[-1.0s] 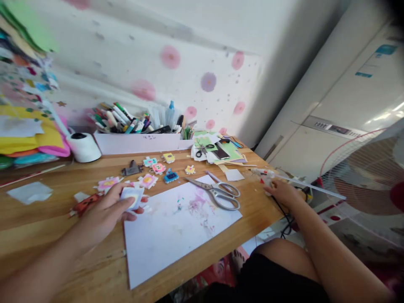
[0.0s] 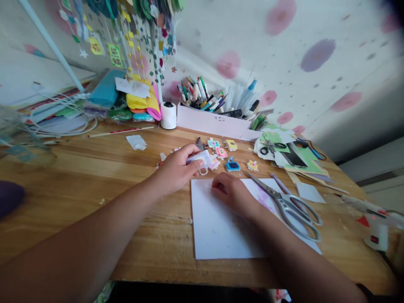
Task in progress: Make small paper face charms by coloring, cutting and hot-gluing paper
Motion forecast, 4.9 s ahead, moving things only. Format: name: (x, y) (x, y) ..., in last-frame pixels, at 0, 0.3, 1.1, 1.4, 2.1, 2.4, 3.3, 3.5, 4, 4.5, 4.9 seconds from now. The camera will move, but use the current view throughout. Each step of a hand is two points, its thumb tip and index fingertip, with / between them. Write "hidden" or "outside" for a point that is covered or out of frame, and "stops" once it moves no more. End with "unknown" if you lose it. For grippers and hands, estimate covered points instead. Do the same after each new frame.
lavender square paper face charm with loop: (201, 160) (204, 165) (208, 176) (208, 174) (207, 171) (205, 169) (211, 182) stops
small white paper strip: hidden hidden hidden hidden (219, 185) (219, 183) (235, 173) (236, 174) (229, 185) stops
left hand: (206, 161)/(204, 161) (210, 166)/(209, 165) (212, 172)/(211, 166) (212, 173)/(207, 163) (207, 169)/(211, 168) (205, 167)/(210, 167) (212, 184)/(210, 184) (212, 186)/(211, 185) (214, 187)/(215, 187) stops
right hand: (216, 189)/(215, 191) (220, 189)/(215, 192) (222, 188)/(218, 187) (223, 185)/(217, 185) (222, 184)/(223, 184) (222, 183)/(222, 183) (237, 175)/(244, 179) (239, 176)/(248, 182) (232, 187)/(238, 194) (232, 188)/(234, 198) (231, 190)/(232, 199)

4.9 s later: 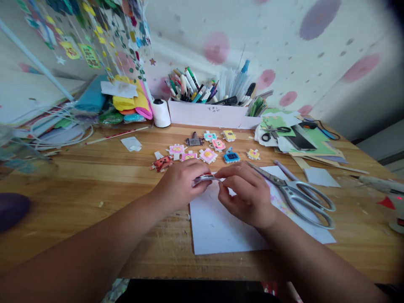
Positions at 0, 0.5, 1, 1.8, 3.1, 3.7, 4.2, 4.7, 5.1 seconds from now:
white and red hot glue gun: (393, 190) (393, 190) (393, 190) (393, 190) outside (363, 199) (289, 205) (283, 201) (285, 208)
lavender square paper face charm with loop: (203, 179) (204, 179) (206, 178) (206, 178) (205, 173) (208, 180) (209, 184) (208, 186) (209, 188)
left hand: (208, 180)/(209, 180) (208, 179)/(210, 179) (206, 176)/(211, 176) (210, 177)/(212, 174) (213, 170)/(209, 171) (213, 182)/(210, 184) (213, 186)/(216, 186) (216, 189)/(218, 188) (215, 188)/(221, 187)
right hand: (224, 183)/(223, 193) (221, 185)/(220, 195) (220, 188)/(220, 196) (224, 178)/(220, 176) (403, 218)/outside unknown

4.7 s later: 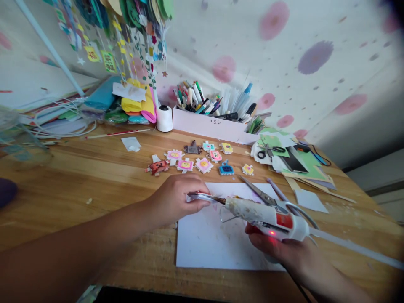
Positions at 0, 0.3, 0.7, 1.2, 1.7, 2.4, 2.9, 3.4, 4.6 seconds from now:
white and red hot glue gun: (268, 221) (268, 227) (266, 231) (260, 248) (274, 241) (269, 233) (327, 230) hidden (377, 231)
lavender square paper face charm with loop: (200, 196) (201, 199) (200, 199) (198, 194) (199, 198) (198, 206) (199, 195) (203, 192) (212, 221)
small white paper strip: hidden hidden hidden (210, 196) hidden hidden (210, 206) hidden (227, 226)
left hand: (207, 200)/(209, 199) (207, 199)/(213, 199) (207, 201)/(212, 200) (205, 199)/(203, 205) (209, 201)/(215, 197) (207, 210)/(209, 217) (205, 203)/(206, 204) (208, 191)/(204, 190) (221, 231)/(223, 224)
right hand: (253, 234)/(249, 231) (253, 232)/(247, 235) (251, 234)/(250, 245) (253, 239)/(260, 252) (254, 235)/(256, 242) (259, 246)/(258, 246) (290, 241)/(285, 235) unknown

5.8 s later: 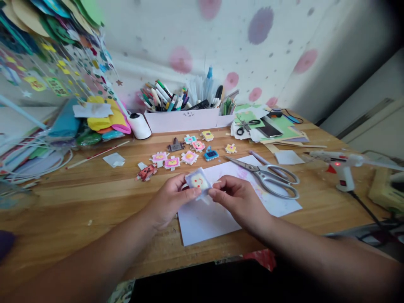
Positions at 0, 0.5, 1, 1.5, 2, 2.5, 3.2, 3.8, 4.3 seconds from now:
lavender square paper face charm with loop: (198, 182) (202, 187) (201, 185) (204, 186) (183, 164) (177, 163) (177, 166) (177, 167) (176, 171)
small white paper strip: (210, 191) hidden hidden hidden (191, 175) (184, 174) (176, 177) hidden hidden
small white paper strip: hidden hidden hidden hidden (184, 187) (187, 176) (190, 157) (186, 162) (186, 166)
left hand: (202, 189)/(203, 180) (204, 194)/(201, 188) (202, 189)/(200, 187) (205, 196)/(206, 185) (184, 170)/(183, 163) (179, 165)/(178, 163) (183, 166)/(179, 161) (186, 171)/(181, 167) (186, 171)/(182, 169)
right hand: (210, 190)/(215, 193) (209, 194)/(213, 198) (207, 199)/(209, 200) (208, 201)/(207, 201) (212, 184)/(207, 183) (195, 183)/(189, 185) (197, 159)/(198, 161) (194, 170)/(187, 167) (193, 177)/(187, 173)

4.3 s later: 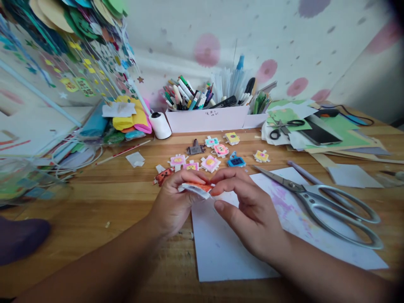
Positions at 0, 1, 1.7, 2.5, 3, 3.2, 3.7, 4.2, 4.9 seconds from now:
white and red hot glue gun: (399, 177) (399, 177) (399, 177) outside (377, 293) outside (333, 279) (328, 277) (340, 274)
lavender square paper face charm with loop: (196, 189) (198, 191) (194, 186) (199, 195) (201, 212) (203, 213) stops
small white paper strip: (211, 189) (219, 196) (220, 199) (223, 219) (226, 239) hidden hidden hidden (230, 249)
left hand: (209, 191)/(204, 186) (209, 194)/(205, 190) (204, 179)/(200, 182) (209, 207)/(203, 197) (210, 232)/(209, 214) (212, 233)/(212, 214) (215, 233)/(213, 215) stops
right hand: (218, 200)/(211, 197) (213, 199)/(215, 193) outside outside (314, 286)/(322, 297) (315, 302)/outside (293, 289)/(303, 302) (298, 285)/(286, 291) (300, 284)/(296, 285)

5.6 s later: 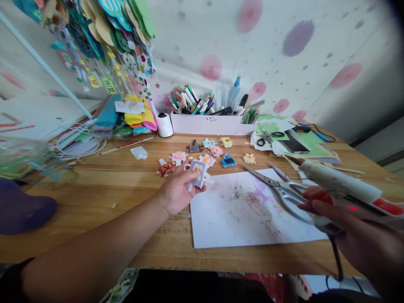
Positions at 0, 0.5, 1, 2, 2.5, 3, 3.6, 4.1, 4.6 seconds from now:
white and red hot glue gun: (326, 197) (296, 197) (251, 184) (248, 183) (274, 181) (287, 183) (298, 198) (276, 223) (272, 225)
lavender square paper face charm with loop: (197, 173) (211, 186) (215, 191) (214, 193) (207, 186) (206, 182) (203, 181) (199, 179) (200, 180)
small white paper strip: (190, 188) (202, 201) (204, 206) (202, 208) hidden hidden hidden hidden hidden
small white paper strip: (208, 178) (223, 195) hidden hidden (218, 196) (221, 185) (212, 182) hidden hidden
left hand: (202, 172)/(197, 167) (220, 188)/(211, 181) (226, 194)/(217, 185) (227, 199)/(220, 189) (219, 191)/(210, 185) (213, 182)/(208, 177) (205, 183)/(205, 179) (207, 185)/(202, 177) (207, 188)/(204, 180)

